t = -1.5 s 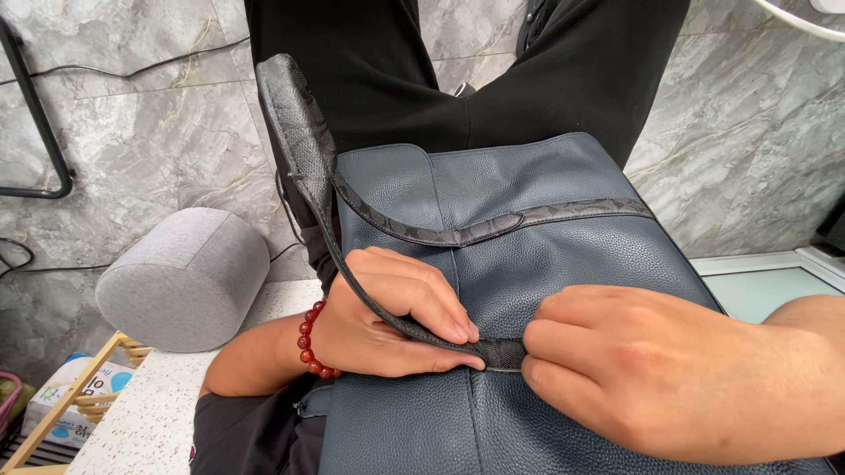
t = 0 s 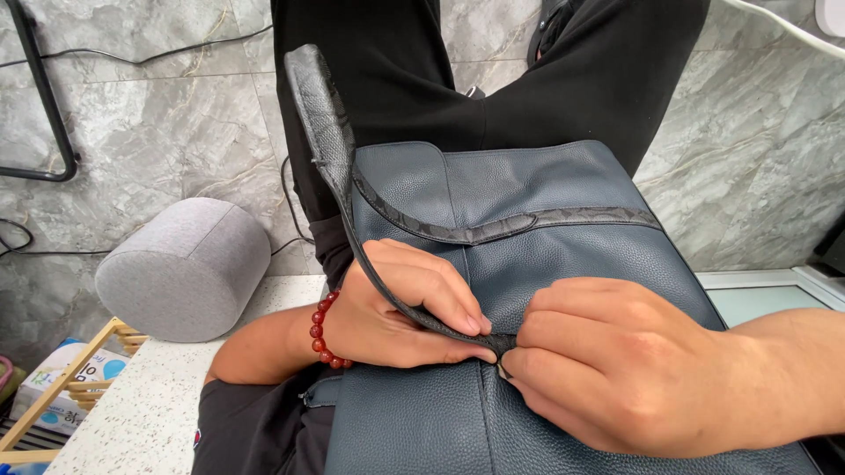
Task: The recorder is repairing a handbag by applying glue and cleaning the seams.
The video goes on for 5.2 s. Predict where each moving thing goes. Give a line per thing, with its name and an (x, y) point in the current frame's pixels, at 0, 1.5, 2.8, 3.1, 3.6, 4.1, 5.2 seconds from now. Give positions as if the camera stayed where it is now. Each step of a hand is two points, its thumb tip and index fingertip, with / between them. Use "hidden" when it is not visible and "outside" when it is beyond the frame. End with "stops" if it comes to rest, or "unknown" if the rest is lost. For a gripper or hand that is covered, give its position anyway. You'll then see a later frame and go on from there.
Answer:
dark blue leather handbag: (522, 310) (517, 316) (528, 313) (528, 315) (537, 312) (545, 310) (556, 346)
small black and yellow sanding block: (504, 371) (495, 387) hidden hidden (608, 408) (605, 390) outside
left hand: (483, 361)/(465, 332) (456, 382)/(447, 369) (466, 378)/(455, 362) (466, 383)/(456, 369) (443, 395)/(453, 396) (458, 398)/(467, 392) (448, 354)/(438, 339)
right hand: (521, 387)/(524, 366) (525, 413)/(522, 389) (607, 449)/(594, 425) (606, 449)/(597, 424) (618, 428)/(614, 399) (636, 387)/(632, 367) outside

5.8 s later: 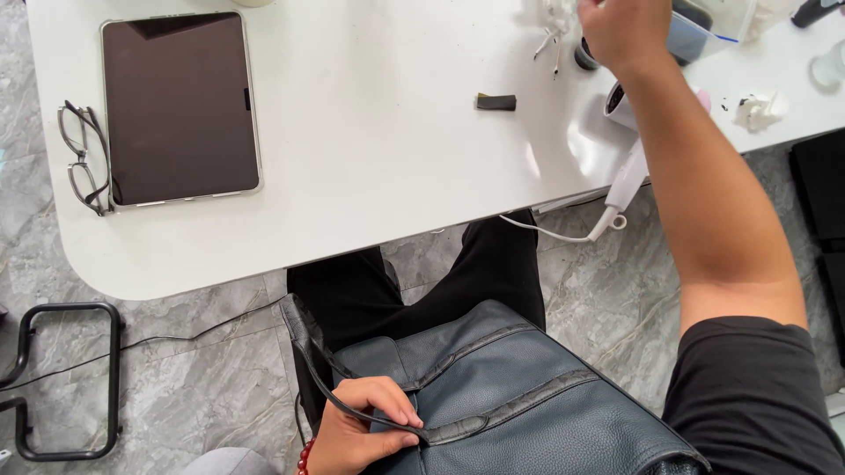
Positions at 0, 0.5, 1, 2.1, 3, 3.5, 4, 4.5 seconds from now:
dark blue leather handbag: (495, 402) (492, 402) (497, 419) (464, 416) (462, 405) (460, 400) (461, 397) (464, 403)
crumpled white tissue: (560, 13) (573, 8) (498, 221) (446, 387) (469, 444) hidden hidden hidden
left hand: (416, 440)/(400, 425) (417, 442)/(400, 427) (422, 449)/(408, 433) (425, 455)/(405, 439) (425, 452)/(413, 435) stops
right hand: (585, 2)/(598, 3) outside (519, 222)/(536, 210) (455, 388)/(447, 369) (508, 474)/(473, 457) outside/(527, 454) outside/(488, 458) outside/(490, 461)

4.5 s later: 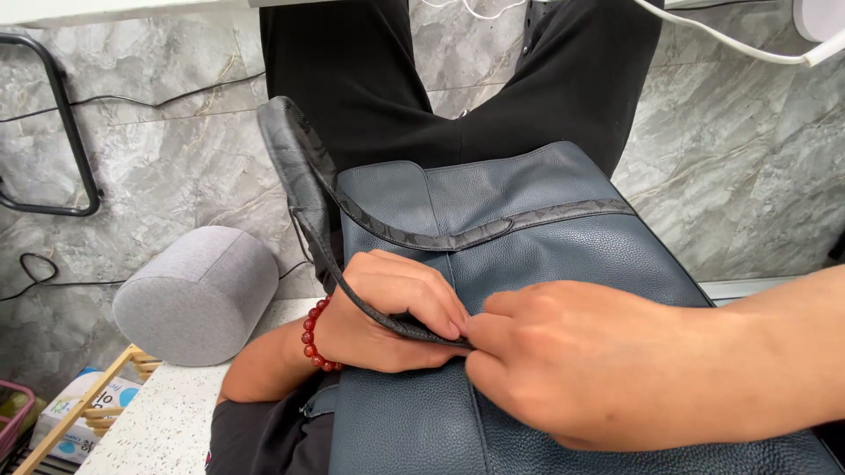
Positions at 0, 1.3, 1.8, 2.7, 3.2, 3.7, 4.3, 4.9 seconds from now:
crumpled white tissue: hidden hidden hidden (558, 350) (572, 345) (586, 341) hidden hidden
right hand: (541, 404)/(531, 381) (559, 402)/(543, 380) (530, 395)/(517, 376) (598, 364)/(611, 341) (583, 358)/(558, 333) (603, 395)/(557, 371) (584, 417)/(579, 379) (568, 386)/(588, 356)

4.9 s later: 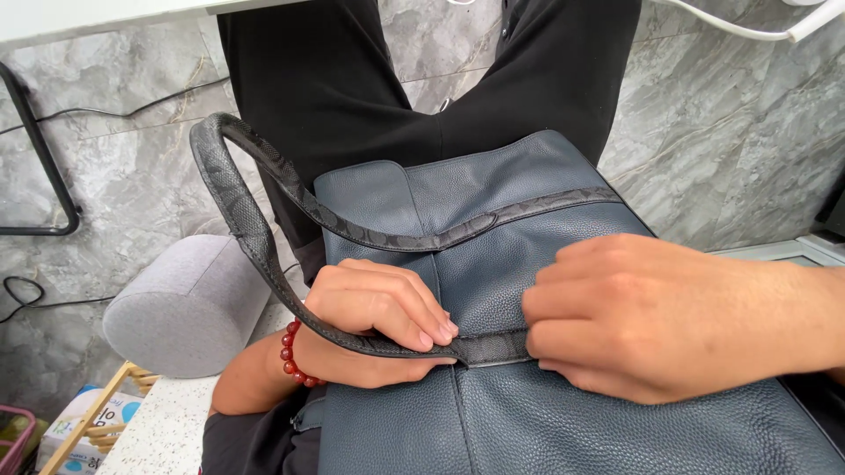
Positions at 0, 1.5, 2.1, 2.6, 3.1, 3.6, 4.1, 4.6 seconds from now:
dark blue leather handbag: (504, 310) (517, 310) (496, 310) (517, 303) (537, 328) (582, 326) (597, 313) (610, 301)
left hand: (438, 370)/(415, 347) (409, 347)/(383, 331) (381, 348)/(357, 331) (409, 344)/(391, 328) (419, 366)/(424, 342) (428, 318)/(423, 303) (444, 312)/(436, 289) (418, 286)/(420, 290)

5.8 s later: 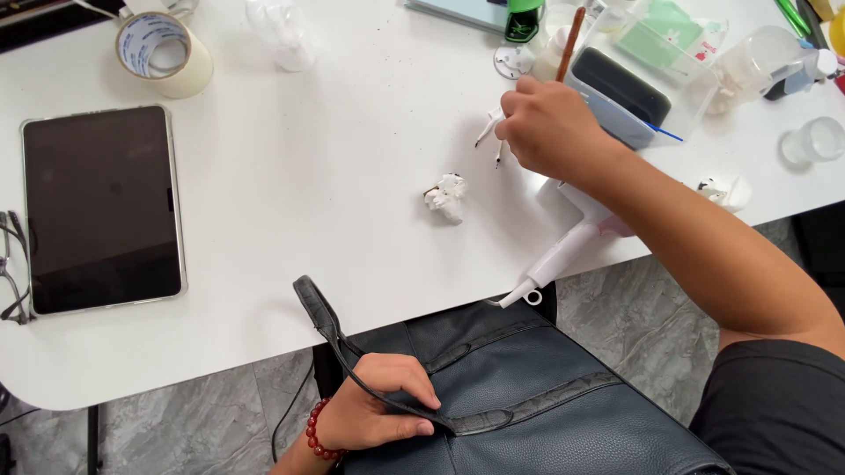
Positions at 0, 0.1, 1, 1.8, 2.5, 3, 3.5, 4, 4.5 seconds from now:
wooden-stick cotton swab: (502, 148) (503, 148) (432, 283) (400, 352) (409, 367) (406, 386) (442, 368) (585, 223) hidden
left hand: (433, 431)/(429, 408) (430, 430)/(427, 407) (390, 342)/(373, 317) (420, 347)/(408, 334) (422, 345)/(412, 348) (423, 365)/(421, 364) (401, 354)/(402, 350) (460, 138)/(464, 91) (318, 413)/(310, 431)
right hand: (513, 137)/(510, 143) (513, 138)/(515, 143) (447, 282)/(449, 275) (426, 333)/(413, 322) (434, 335)/(424, 333) (440, 369)/(423, 359) (455, 362)/(445, 350) (593, 216)/(596, 209) (659, 168)/(658, 160)

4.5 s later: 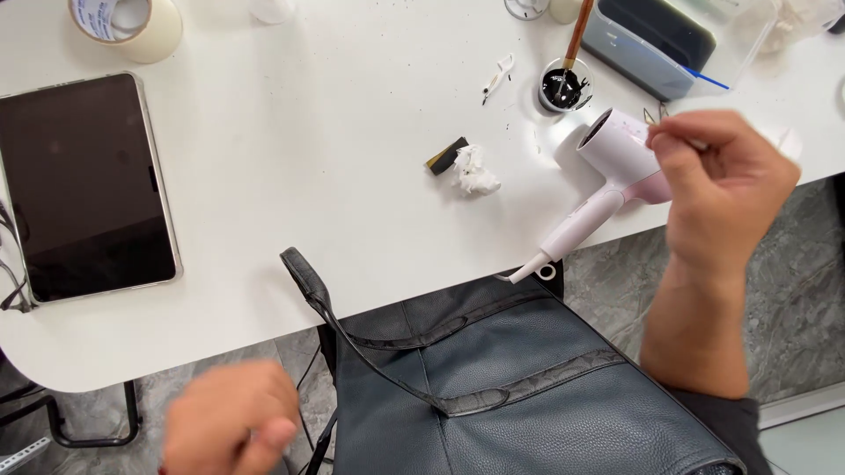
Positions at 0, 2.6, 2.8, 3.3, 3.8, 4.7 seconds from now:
wooden-stick cotton swab: hidden (321, 428) (322, 437) (333, 436) (342, 433) (420, 329)
wooden-handled awl: (578, 33) outside (628, 26) (600, 60) (588, 38) hidden
left hand: (292, 403)/(285, 420) (324, 410)/(321, 404) (325, 431)/(321, 424) (337, 431)/(330, 421) (341, 426)/(335, 417) (415, 322)/(402, 319)
right hand: (669, 133)/(668, 124) outside (622, 25)/(627, 15) (587, 65)/(593, 47) (596, 66)/(602, 27) (449, 337)/(424, 320)

